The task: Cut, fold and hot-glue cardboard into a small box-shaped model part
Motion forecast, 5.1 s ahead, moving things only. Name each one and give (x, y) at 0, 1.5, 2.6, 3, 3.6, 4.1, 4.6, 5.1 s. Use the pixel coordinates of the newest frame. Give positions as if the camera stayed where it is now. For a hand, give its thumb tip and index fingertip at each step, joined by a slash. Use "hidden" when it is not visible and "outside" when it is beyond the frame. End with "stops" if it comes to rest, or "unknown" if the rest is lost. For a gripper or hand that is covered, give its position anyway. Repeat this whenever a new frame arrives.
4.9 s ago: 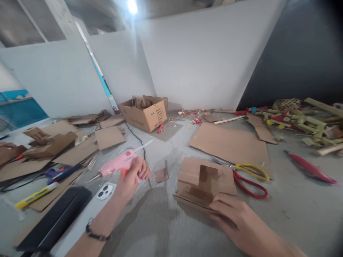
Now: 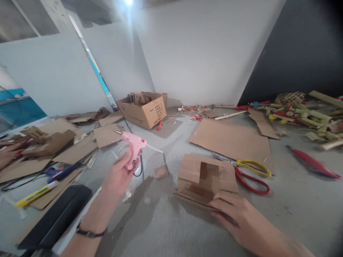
pink hot glue gun: (134, 143) (148, 149) (144, 147) (147, 148) (149, 149) (152, 151) (153, 154) (153, 156)
left hand: (133, 151)/(133, 156) (143, 159)/(142, 151) (139, 157)/(136, 152) (142, 158)/(139, 153) (145, 159)/(142, 153) (150, 162)/(142, 154) (152, 164)/(145, 157) (155, 167)/(145, 160)
right hand: (215, 212)/(207, 213) (215, 210)/(209, 215) (215, 210)/(209, 215) (215, 211)/(209, 214) (216, 212)/(209, 214) (219, 201)/(211, 199) (217, 198)/(216, 201) (219, 196)/(214, 198)

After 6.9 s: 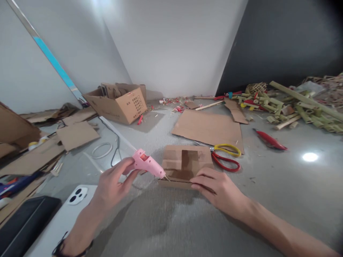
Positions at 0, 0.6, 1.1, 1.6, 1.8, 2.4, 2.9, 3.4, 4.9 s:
pink hot glue gun: (145, 163) (144, 163) (144, 164) (144, 164) (143, 164) (142, 164) (142, 163) (141, 163) (137, 163)
left hand: (136, 167)/(136, 164) (135, 167)/(133, 165) (134, 167)/(134, 165) (133, 167)/(134, 164) (132, 167)/(132, 164) (132, 167)/(131, 164) (131, 167)/(131, 163) (130, 167)/(131, 164) (127, 166)/(127, 162)

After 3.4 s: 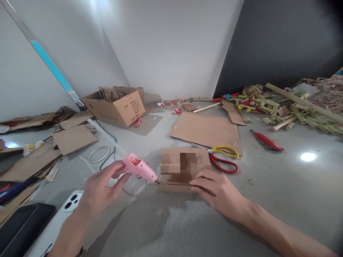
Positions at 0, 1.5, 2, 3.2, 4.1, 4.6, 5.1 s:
pink hot glue gun: (138, 167) (134, 167) (134, 167) (138, 168) (140, 168) (143, 169) (144, 169)
left hand: (127, 171)/(128, 168) (123, 170)/(123, 166) (122, 171)/(123, 166) (127, 171)/(126, 168) (129, 171)/(128, 168) (133, 173)/(130, 170) (134, 171)/(133, 170)

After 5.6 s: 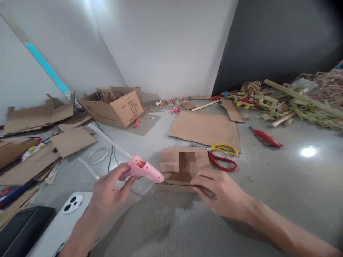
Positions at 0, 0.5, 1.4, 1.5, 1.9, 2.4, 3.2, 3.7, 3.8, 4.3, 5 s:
pink hot glue gun: (143, 169) (145, 169) (147, 169) (146, 169) (144, 169) (148, 170) (150, 170) (151, 170) (152, 170) (149, 170) (147, 170)
left hand: (132, 173)/(132, 170) (133, 172)/(133, 170) (135, 173)/(134, 170) (134, 172)/(134, 170) (133, 172)/(133, 170) (136, 172)/(137, 170) (139, 173)/(139, 169) (139, 172)/(140, 169) (140, 172)/(140, 170) (136, 174)/(138, 169) (135, 173)/(134, 171)

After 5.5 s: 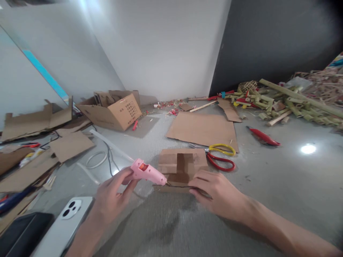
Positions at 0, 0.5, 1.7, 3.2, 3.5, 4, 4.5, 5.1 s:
pink hot glue gun: (146, 172) (149, 172) (142, 173) (136, 173) (135, 172) (132, 172) (131, 171) (126, 171)
left hand: (133, 177)/(134, 173) (136, 176)/(139, 172) (128, 175)/(128, 174) (122, 176)/(122, 175) (122, 175)/(122, 173) (118, 175)/(118, 172) (116, 175)/(117, 172) (111, 175)/(111, 172)

